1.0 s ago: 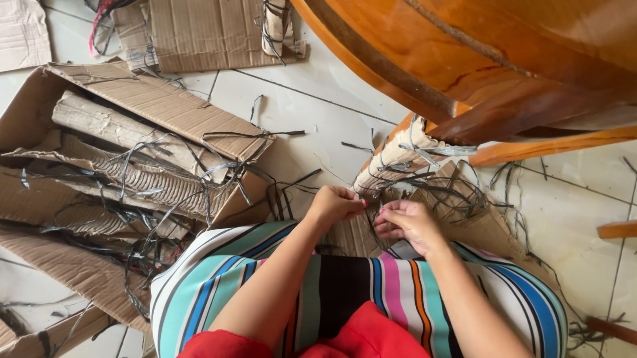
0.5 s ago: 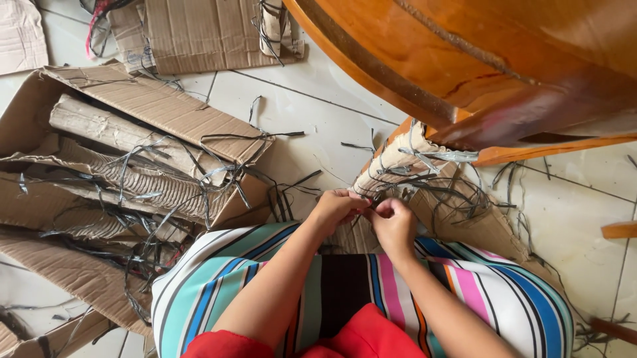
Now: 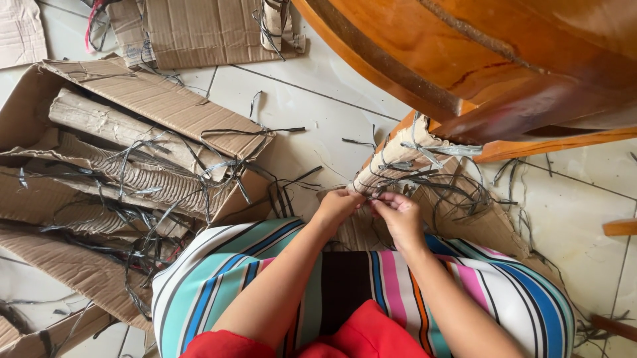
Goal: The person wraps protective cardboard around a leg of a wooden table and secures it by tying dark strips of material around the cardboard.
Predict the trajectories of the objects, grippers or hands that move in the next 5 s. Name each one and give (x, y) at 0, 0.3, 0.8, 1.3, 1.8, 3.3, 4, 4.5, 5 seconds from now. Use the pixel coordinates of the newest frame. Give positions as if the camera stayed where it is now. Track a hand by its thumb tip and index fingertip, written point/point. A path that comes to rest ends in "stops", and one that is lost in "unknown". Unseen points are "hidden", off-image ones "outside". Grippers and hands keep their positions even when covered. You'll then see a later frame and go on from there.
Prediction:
dark tying strip: (369, 197) (369, 199) (370, 197) (363, 202) (366, 188) (371, 193) (368, 189) (368, 191) (362, 184)
left hand: (362, 199)/(361, 203) (362, 203)/(362, 208) (369, 199)/(363, 200) (354, 198)/(355, 209) (359, 195)/(358, 211) (370, 195)/(369, 194) (368, 193)/(369, 190) (367, 193)/(366, 192) (369, 233)/(354, 228)
right hand: (373, 203)/(377, 196) (375, 198)/(379, 192) (376, 202)/(379, 198) (369, 210)/(369, 206) (379, 188)/(381, 185) (380, 198)/(381, 195) (368, 190)/(372, 189) (368, 198)/(369, 191) (390, 209)/(385, 199)

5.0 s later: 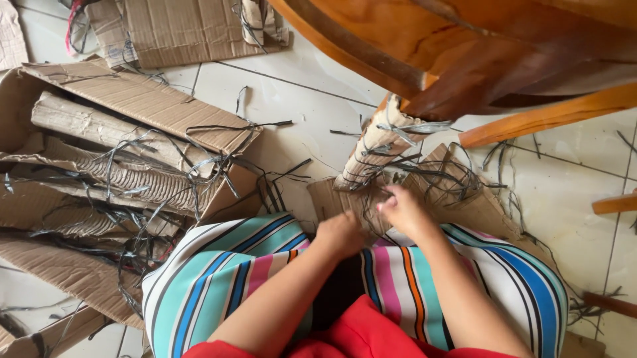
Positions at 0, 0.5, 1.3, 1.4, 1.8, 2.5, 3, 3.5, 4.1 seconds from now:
round wooden table: (468, 45) (468, 45) (468, 45) (468, 45) (468, 45) outside outside outside outside
corrugated cardboard leg wrap: (378, 143) (378, 143) (378, 143) (378, 143) (378, 143) (409, 170) (386, 183) (372, 171) (354, 154)
bunch of dark strips: (436, 176) (447, 176) (474, 182) (464, 194) (310, 217) (298, 211) (298, 211) (298, 211) hidden
left hand: (368, 230)/(352, 225) (401, 259)/(386, 265) (368, 270)/(344, 273) (340, 256)/(322, 253) (356, 286)/(353, 272) (416, 219)/(390, 160) (404, 194)/(384, 165) (372, 198)/(371, 164) (342, 193)/(345, 162)
right hand: (387, 204)/(382, 194) (432, 195)/(435, 178) (448, 198)/(446, 192) (435, 208)/(434, 206) (306, 214)/(304, 215) outside outside outside/(624, 128) outside/(591, 178)

